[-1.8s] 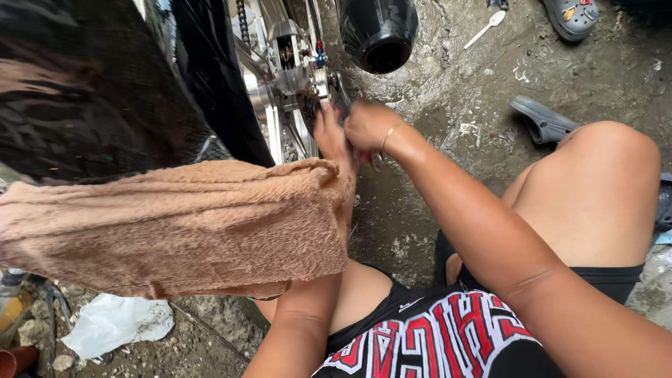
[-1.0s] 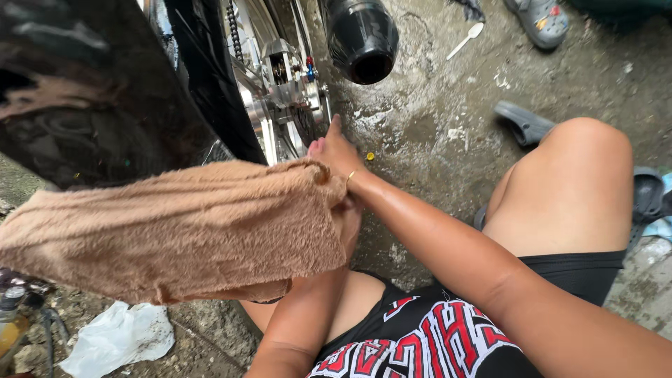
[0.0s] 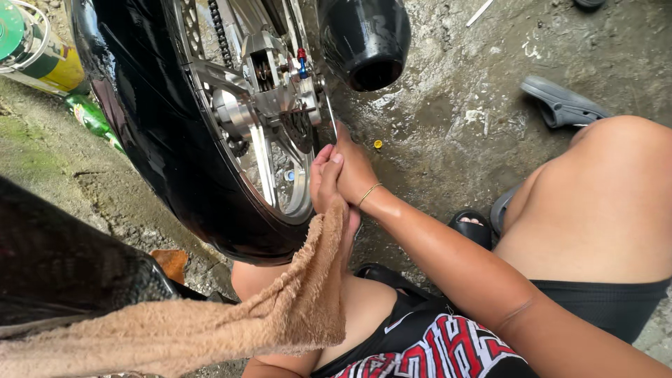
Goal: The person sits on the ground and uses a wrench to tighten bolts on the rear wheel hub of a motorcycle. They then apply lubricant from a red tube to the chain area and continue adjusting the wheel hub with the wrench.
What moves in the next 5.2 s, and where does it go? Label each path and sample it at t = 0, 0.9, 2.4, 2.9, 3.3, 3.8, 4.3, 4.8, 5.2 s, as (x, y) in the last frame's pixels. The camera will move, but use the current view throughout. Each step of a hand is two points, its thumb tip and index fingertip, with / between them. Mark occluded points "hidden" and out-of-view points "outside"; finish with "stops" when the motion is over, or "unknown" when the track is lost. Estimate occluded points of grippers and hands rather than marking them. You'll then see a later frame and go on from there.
silver combination wrench: (333, 124) (330, 117) (305, 206) (305, 201) (319, 230) (343, 238) (318, 210) (331, 214) (326, 207)
motorcycle rear wheel with black tire: (226, 107) (226, 107) (206, 119) (201, 109) (190, 112) (178, 121) (189, 148) stops
left hand: (334, 157)/(330, 145) (352, 149)/(324, 141) (304, 187)/(317, 189) (304, 193)/(318, 203) (321, 209)/(337, 220) (350, 227)/(359, 243) (322, 200)/(332, 210) (335, 206)/(343, 216) (331, 199)/(341, 210)
right hand: (326, 156)/(331, 119) (321, 149)/(334, 118) (310, 170)/(310, 143) (280, 69)/(270, 73) (271, 3)/outside (323, 154)/(309, 164) (305, 122)/(304, 110) (285, 110)/(290, 107) (283, 114)/(288, 113)

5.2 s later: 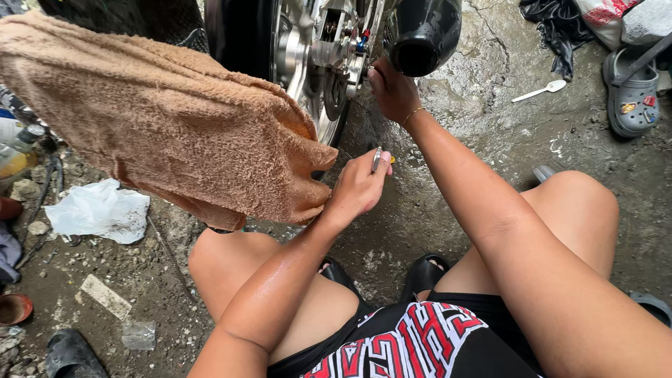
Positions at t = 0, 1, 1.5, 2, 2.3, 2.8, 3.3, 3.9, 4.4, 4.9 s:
silver combination wrench: (376, 161) (372, 168) (361, 164) (380, 171) (368, 166) (372, 152) (405, 106) (384, 87) (385, 82) (390, 80)
motorcycle rear wheel with black tire: (289, 50) (287, 58) (294, 48) (285, 45) (295, 47) (307, 42) stops
left hand: (385, 153)/(385, 172) (383, 160)/(378, 176) (372, 152)/(368, 169) (388, 163)/(383, 174) (377, 152)/(376, 169) (382, 133)/(390, 148) (412, 118)/(358, 82) (407, 120)/(367, 81) (404, 122)/(370, 84) (402, 126)/(380, 98)
right hand: (370, 73)/(374, 76) (312, 137)/(317, 139) (299, 137)/(299, 127) (352, 56)/(350, 51) (360, 91)/(358, 89) (395, 159)/(385, 147) (406, 112)/(399, 113) (369, 85)/(384, 78) (365, 90)/(381, 83) (370, 75)/(369, 92)

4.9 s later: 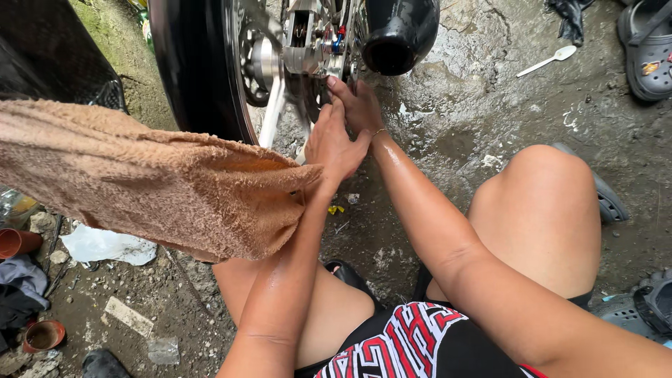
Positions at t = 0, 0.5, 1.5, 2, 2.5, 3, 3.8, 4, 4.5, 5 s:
silver combination wrench: (355, 80) (354, 79) (356, 74) (353, 76) (354, 82) (356, 83) (355, 91) (353, 91) (350, 97) (352, 98)
left hand: (368, 132)/(343, 103) (379, 126)/(340, 99) (380, 134)/(329, 87) (378, 139)/(333, 88) (363, 130)/(333, 89) (373, 135)/(336, 85) (372, 131)/(334, 83) stops
right hand: (331, 78)/(337, 94) (335, 73)/(341, 93) (338, 81)/(352, 80) (339, 74)/(356, 60) (339, 95)/(354, 90) (338, 86)/(358, 85) (339, 93)/(354, 96) (338, 94)/(352, 98) (336, 100)/(347, 103) (337, 101)/(347, 105)

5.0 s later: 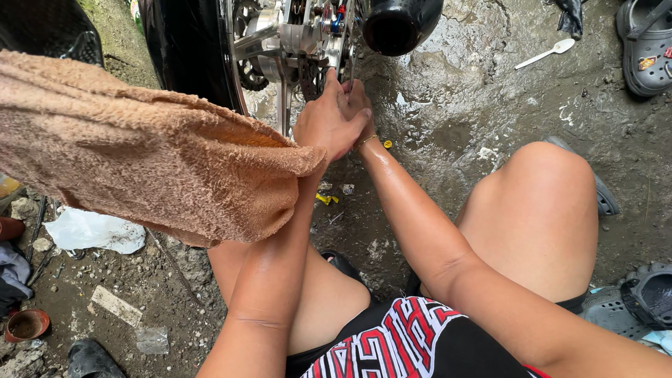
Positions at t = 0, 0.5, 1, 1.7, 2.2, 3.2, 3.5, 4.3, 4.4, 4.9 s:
silver combination wrench: (350, 84) (350, 85) (349, 85) (349, 90) (349, 92) (370, 90) (360, 71) (356, 66) (351, 75) (349, 81)
left hand: (366, 114)/(327, 67) (366, 115)/(325, 68) (365, 111)/(326, 66) (365, 111)/(325, 66) (364, 107)/(324, 66) (365, 115)/(328, 65) (365, 114)/(332, 63) (350, 119)/(333, 66) (344, 118)/(333, 79) (349, 107)/(320, 77)
right hand: (333, 86)/(344, 91) (333, 85)/(343, 90) (333, 85)/(343, 94) (334, 85)/(343, 96) (335, 81)/(342, 97) (373, 80)/(362, 93) (367, 59)/(358, 78) (354, 67)/(345, 81) (339, 75)/(346, 82) (329, 75)/(347, 97)

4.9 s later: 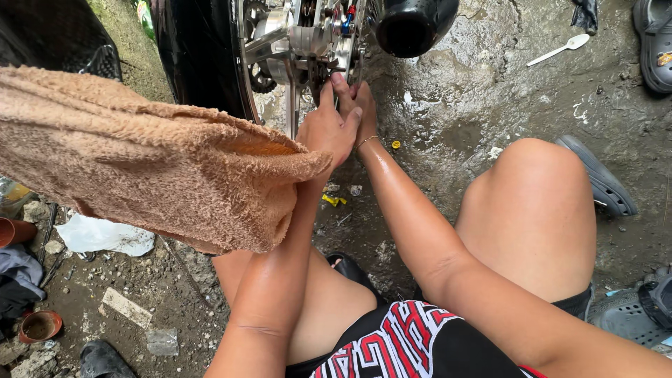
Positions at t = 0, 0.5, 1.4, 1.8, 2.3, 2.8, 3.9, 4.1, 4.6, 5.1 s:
silver combination wrench: (356, 84) (358, 85) (357, 88) (356, 90) (356, 91) (357, 89) (354, 89) (355, 89) (353, 90) (353, 111)
left hand: (356, 111)/(328, 80) (354, 104)/(334, 82) (355, 103)/(335, 83) (354, 102)/(337, 86) (356, 98)/(335, 84) (369, 112)/(340, 134) (366, 107)/(341, 134) (367, 108)/(342, 134) (367, 109)/(340, 133) (356, 136)/(355, 141)
right hand: (336, 78)/(354, 100) (336, 78)/(348, 101) (338, 77)/(345, 104) (336, 79)/(347, 105) (335, 77)/(345, 109) (339, 75)/(338, 99) (335, 77)/(340, 104) (335, 77)/(342, 106) (332, 76)/(340, 106) (377, 88)/(356, 105)

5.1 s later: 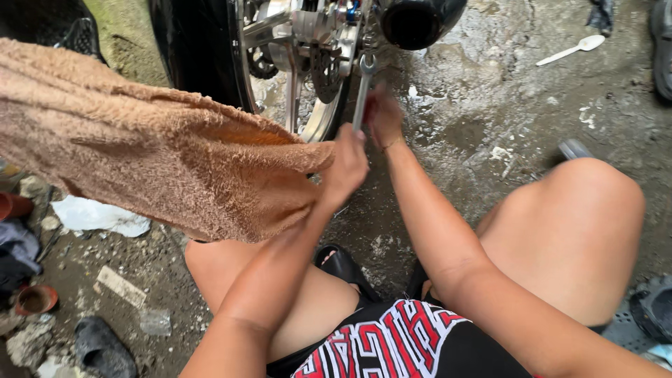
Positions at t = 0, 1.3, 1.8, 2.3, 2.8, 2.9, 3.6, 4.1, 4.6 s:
silver combination wrench: (360, 105) (352, 92) (370, 95) (365, 107) (368, 100) (369, 102) (363, 81) (361, 78) (340, 102)
motorcycle rear wheel with black tire: (262, 31) (266, 34) (264, 9) (264, 24) (263, 28) (265, 31) (264, 37) outside (237, 1)
left hand: (362, 131)/(361, 136) (352, 120)/(357, 123) (369, 144)/(375, 136) (365, 148)/(371, 141) (365, 146)/(372, 140) (367, 145)/(373, 138) (362, 108)/(365, 104) (369, 110)/(373, 102) (354, 142)/(353, 126)
right hand: (385, 82)/(363, 99) (344, 38)/(358, 28) (312, 136)/(323, 128) (318, 112)/(333, 103) (274, 107)/(290, 114) (272, 109)/(292, 111) (365, 4)/outside (362, 25)/(362, 16) (379, 130)/(358, 133)

